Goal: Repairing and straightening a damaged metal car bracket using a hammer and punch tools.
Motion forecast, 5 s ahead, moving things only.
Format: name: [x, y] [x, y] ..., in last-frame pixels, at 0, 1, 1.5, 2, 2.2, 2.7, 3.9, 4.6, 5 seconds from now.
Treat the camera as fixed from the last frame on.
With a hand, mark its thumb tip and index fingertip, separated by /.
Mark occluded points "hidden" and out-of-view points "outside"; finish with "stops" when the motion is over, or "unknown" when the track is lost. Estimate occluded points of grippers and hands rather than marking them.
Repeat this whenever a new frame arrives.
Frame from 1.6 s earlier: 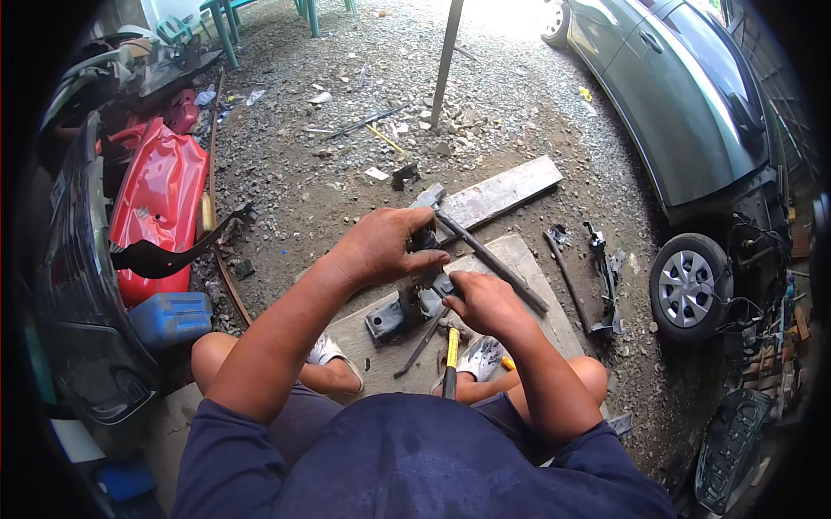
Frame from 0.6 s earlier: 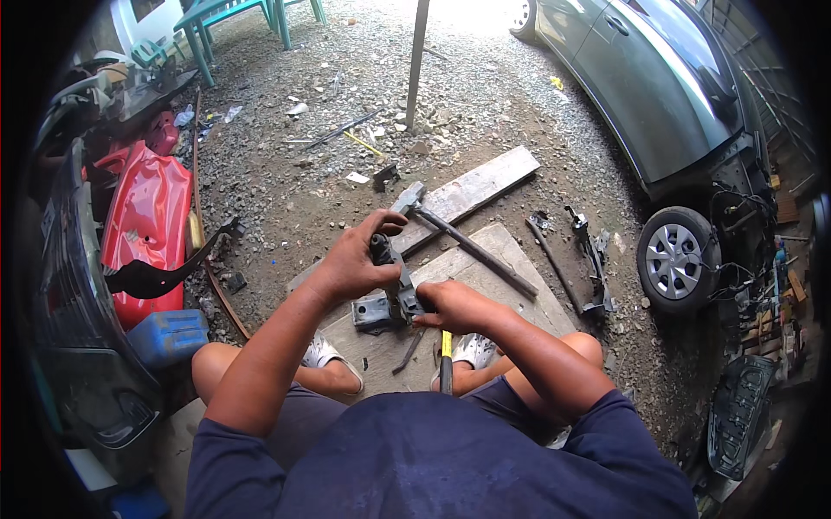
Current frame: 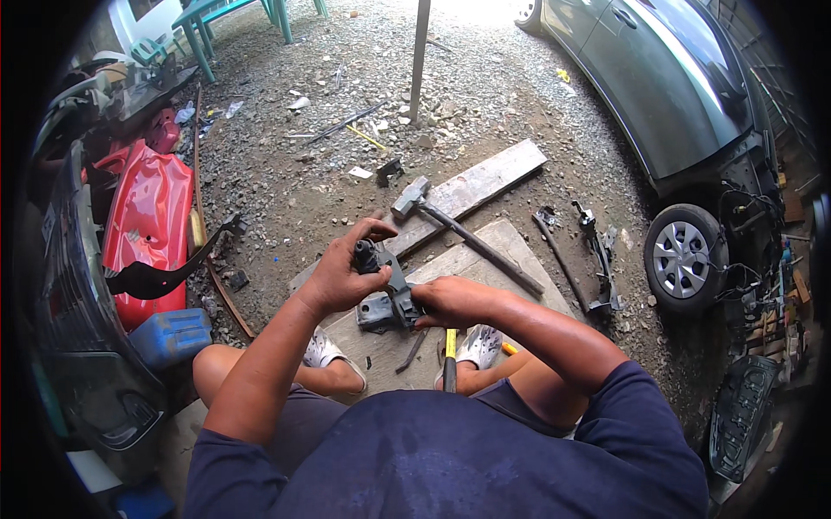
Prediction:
gray metal car bracket: [395, 283] [407, 271] [413, 281] [409, 288] [397, 278] [391, 271] [408, 276] [380, 282] [379, 288]
left hand: [387, 272]/[389, 234] [415, 269]/[393, 234] [410, 270]/[387, 256] [404, 277]/[382, 262] [390, 261]/[370, 250] [386, 254]/[363, 247] [405, 257]/[377, 252] [355, 265]/[340, 253] [366, 288]/[351, 269]
right hand: [422, 324]/[421, 305] [419, 287]/[436, 289] [418, 295]/[434, 298] [434, 304]/[424, 286] [425, 286]/[415, 280] [423, 263]/[410, 278] [435, 276]/[436, 282] [421, 313]/[420, 298] [401, 319]/[406, 322]

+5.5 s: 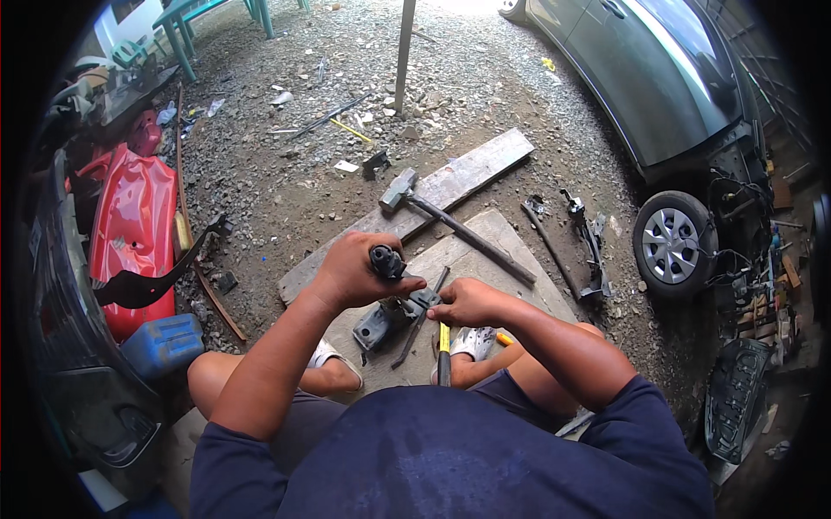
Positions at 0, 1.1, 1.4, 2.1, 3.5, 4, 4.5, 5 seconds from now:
gray metal car bracket: [404, 302] [361, 251] [361, 249] [358, 246] [337, 257] [313, 286] [362, 244] [412, 251]
left hand: [420, 287]/[392, 268] [360, 177]/[351, 166] [358, 173]/[354, 169] [355, 175]/[341, 176] [314, 236]/[318, 219] [232, 274]/[240, 270] [226, 285]/[238, 248] [288, 269]/[288, 253]
right hand: [428, 316]/[446, 316] [409, 308]/[405, 308] [410, 324]/[413, 317] [721, 463]/[740, 493] [379, 313]/[369, 270] [350, 303]/[338, 281] [402, 250]/[395, 230] [462, 260]/[453, 240]

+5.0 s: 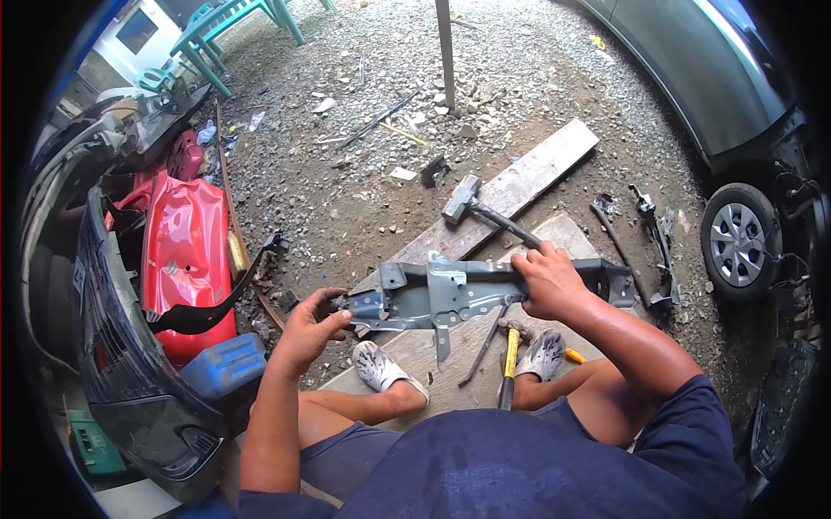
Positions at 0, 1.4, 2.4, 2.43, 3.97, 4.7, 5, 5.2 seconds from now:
gray metal car bracket: [480, 287] [550, 228] [462, 214] [462, 214] [379, 294] [409, 288] stops
sledgehammer with dark metal handle: [517, 231] [496, 262] [503, 276] stops
left hand: [347, 316]/[346, 295] [440, 283]/[418, 279] [425, 291]/[405, 271] [425, 291]/[406, 272] [376, 289]/[367, 297] [411, 293]/[392, 302] [411, 292]/[391, 302] [404, 293]/[387, 299]
right hand: [534, 291]/[524, 268] [598, 240]/[583, 210] [481, 197]/[469, 192] [483, 196]/[471, 190] [399, 347]/[415, 329] [479, 344]/[488, 335] [499, 346]/[510, 336] [505, 371]/[520, 366]

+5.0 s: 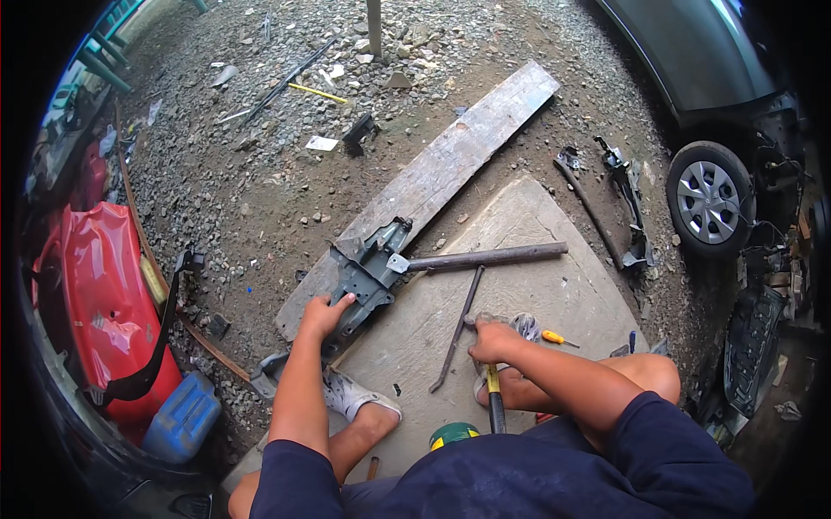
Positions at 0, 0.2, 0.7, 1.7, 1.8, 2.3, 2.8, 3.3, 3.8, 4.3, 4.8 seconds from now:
gray metal car bracket: [348, 293] [345, 292] [347, 290] [326, 325] stops
ball-peen hammer with yellow and black handle: [493, 379] [492, 372] [512, 356] [527, 329] [526, 325] [454, 289] [447, 295] [444, 307] [514, 324] [532, 334] [536, 338]
steel punch bar with bent tip: [460, 327] [460, 327] [460, 327] [354, 366] [298, 393] [159, 439] [241, 396] [240, 395] outside outside [318, 243]
left hand: [353, 297]/[332, 307] [345, 298]/[326, 305] [369, 319]/[353, 307] [388, 385]/[381, 375] [350, 404]/[335, 390] [198, 417]/[188, 407] [259, 384]/[256, 396] [252, 384]/[248, 394] [108, 489]/[102, 474] outside/[136, 481] [321, 228]/[320, 215]
right hand: [470, 346]/[479, 328] [480, 370]/[495, 359] [503, 338]/[511, 328] [501, 293]/[496, 292] [497, 283]/[487, 277] [442, 255]/[436, 240] [447, 263]/[443, 247] [441, 271]/[439, 251] [494, 283]/[486, 280] [500, 276]/[491, 286] [518, 307]/[510, 300]

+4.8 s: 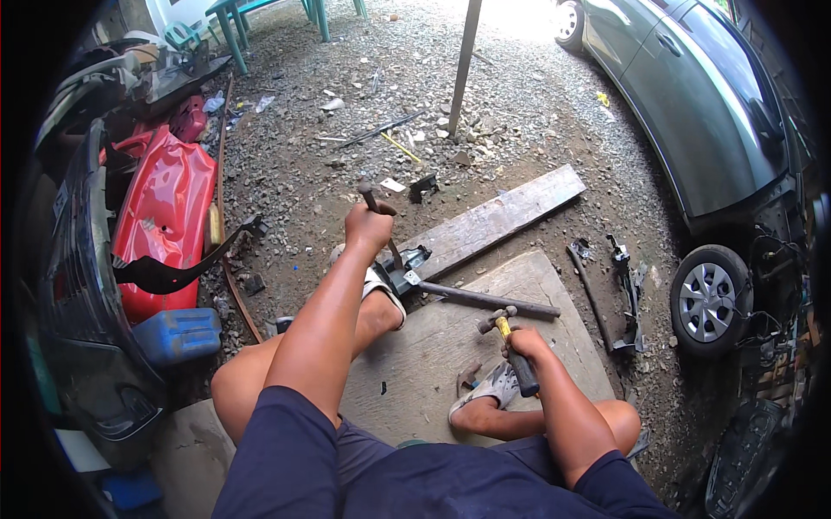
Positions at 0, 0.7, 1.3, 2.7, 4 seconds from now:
ball-peen hammer with yellow and black handle: [513, 349] [512, 347] [519, 294] [547, 331] [584, 331]
steel punch bar with bent tip: [380, 226] [388, 245] [400, 240] [400, 244] [402, 229]
left hand: [387, 217]/[388, 211] [394, 234]/[387, 232] [408, 234]/[404, 237] [411, 234]/[403, 242] [414, 215]/[407, 220]
right hand: [506, 340]/[501, 335] [502, 340]/[502, 323] [519, 306]/[524, 257] [538, 335]/[538, 336] [572, 330]/[573, 333]

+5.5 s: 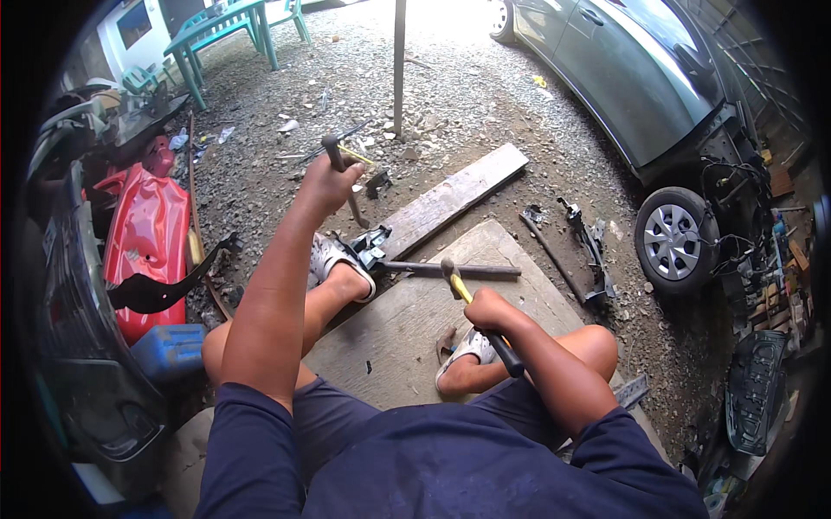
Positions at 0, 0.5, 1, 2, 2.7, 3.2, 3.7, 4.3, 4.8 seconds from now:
gray metal car bracket: [362, 253] [362, 253] [362, 253] [251, 217] [282, 248] [297, 263] [345, 234] [308, 247] [321, 267]
ball-peen hammer with yellow and black handle: [479, 315] [463, 346] [455, 368] [433, 344] [436, 346] [435, 344] [435, 346] [434, 342] [434, 337]
steel punch bar with bent tip: [345, 183] [332, 232] [417, 330] [433, 301] [449, 304] stops
left hand: [361, 171]/[356, 170] [346, 220]/[345, 219] [421, 307]/[419, 304] [271, 264]/[266, 229] [318, 296]/[299, 247] [332, 308]/[319, 259] [329, 296]/[325, 241] [305, 256]/[317, 231] [316, 267]/[329, 252]
right hand: [470, 313]/[473, 315] [451, 351]/[456, 349] [411, 350]/[414, 338] [415, 297]/[413, 306] [434, 287]/[436, 295] [423, 304]/[429, 307] [428, 301]/[434, 305] stops

